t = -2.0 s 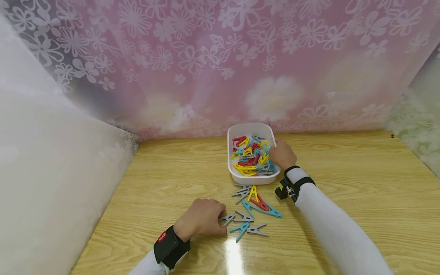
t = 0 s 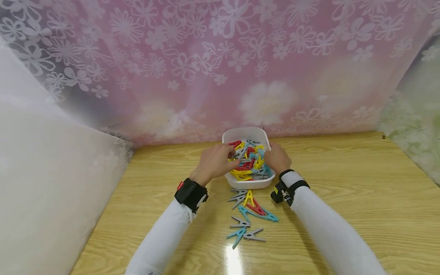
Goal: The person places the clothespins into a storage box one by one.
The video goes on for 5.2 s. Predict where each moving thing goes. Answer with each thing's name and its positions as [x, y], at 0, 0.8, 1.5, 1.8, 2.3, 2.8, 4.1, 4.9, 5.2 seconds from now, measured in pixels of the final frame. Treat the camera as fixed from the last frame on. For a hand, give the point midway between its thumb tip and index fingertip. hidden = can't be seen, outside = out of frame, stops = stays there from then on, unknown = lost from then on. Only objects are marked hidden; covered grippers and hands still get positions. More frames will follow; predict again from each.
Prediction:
blue clothespin: [239, 235] [239, 235] [239, 235] [239, 235] [238, 230] [236, 223] [240, 148] hidden hidden
left hand: [239, 160] [242, 152] [232, 206] [235, 233] [233, 237] [229, 230] [237, 156] [234, 151] [233, 168]

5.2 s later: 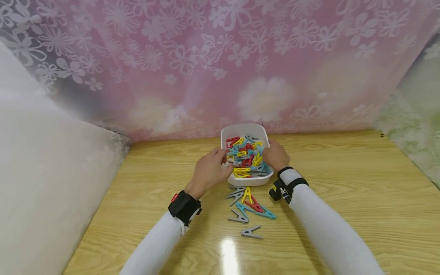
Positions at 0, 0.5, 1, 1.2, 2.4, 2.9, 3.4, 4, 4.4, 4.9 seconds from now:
gray clothespin: [240, 218] [240, 218] [240, 218] [239, 218] [249, 176] [246, 158] hidden hidden hidden hidden
left hand: [231, 165] [235, 209] [236, 219] [235, 220] [244, 179] [244, 160] [240, 154] [237, 170] [254, 208] [259, 235]

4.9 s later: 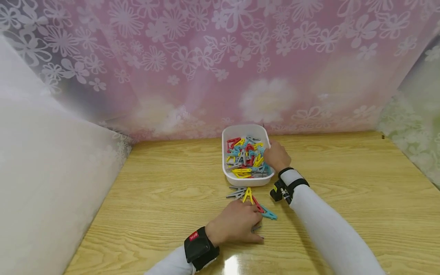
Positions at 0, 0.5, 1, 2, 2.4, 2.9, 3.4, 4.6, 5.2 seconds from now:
gray clothespin: [255, 228] [255, 227] [250, 213] [247, 158] hidden hidden hidden hidden hidden
left hand: [260, 234] [259, 232] [256, 218] [249, 164] [247, 151] [243, 154] [246, 196] [251, 212] [252, 213]

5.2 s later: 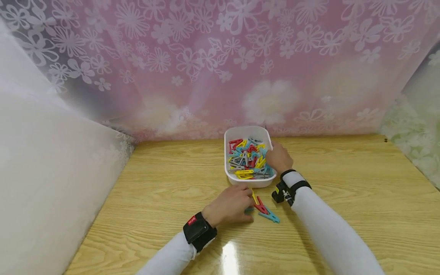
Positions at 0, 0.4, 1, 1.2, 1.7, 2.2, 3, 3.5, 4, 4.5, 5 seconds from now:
blue clothespin: [250, 209] [250, 201] [255, 171] [250, 160] hidden hidden hidden hidden hidden hidden hidden
gray clothespin: [240, 197] [240, 197] [240, 197] [240, 197] [240, 197] [240, 197] [240, 197] [240, 196] [244, 198] [247, 189] [248, 160]
left hand: [254, 213] [256, 206] [257, 175] [257, 165] [256, 147] [245, 156] [234, 201] [235, 203] [237, 202] [239, 193] [244, 165]

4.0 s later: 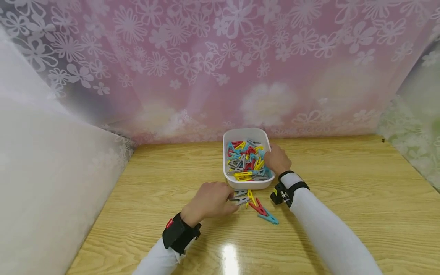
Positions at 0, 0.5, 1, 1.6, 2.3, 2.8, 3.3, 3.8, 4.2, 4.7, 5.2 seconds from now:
gray clothespin: [242, 200] [245, 191] [246, 162] hidden hidden hidden hidden hidden hidden hidden hidden
gray clothespin: [240, 192] [240, 192] [240, 192] [240, 192] [240, 192] [240, 192] [240, 194] [240, 195] [246, 187] [244, 155] hidden
left hand: [235, 204] [238, 195] [243, 167] [241, 151] [228, 164] [231, 195] [237, 198] [234, 198] [241, 189] [243, 158] [241, 140]

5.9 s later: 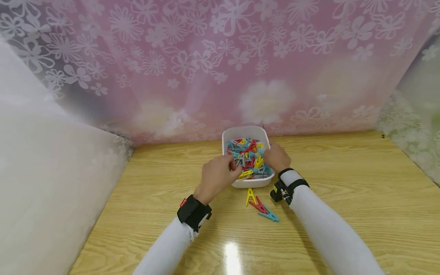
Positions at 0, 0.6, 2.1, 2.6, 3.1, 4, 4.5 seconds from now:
yellow clothespin: [250, 196] [250, 194] [250, 196] [252, 185] [245, 150] stops
left hand: [239, 171] [249, 202] [250, 205] [247, 192] [242, 158] [235, 148] [255, 191]

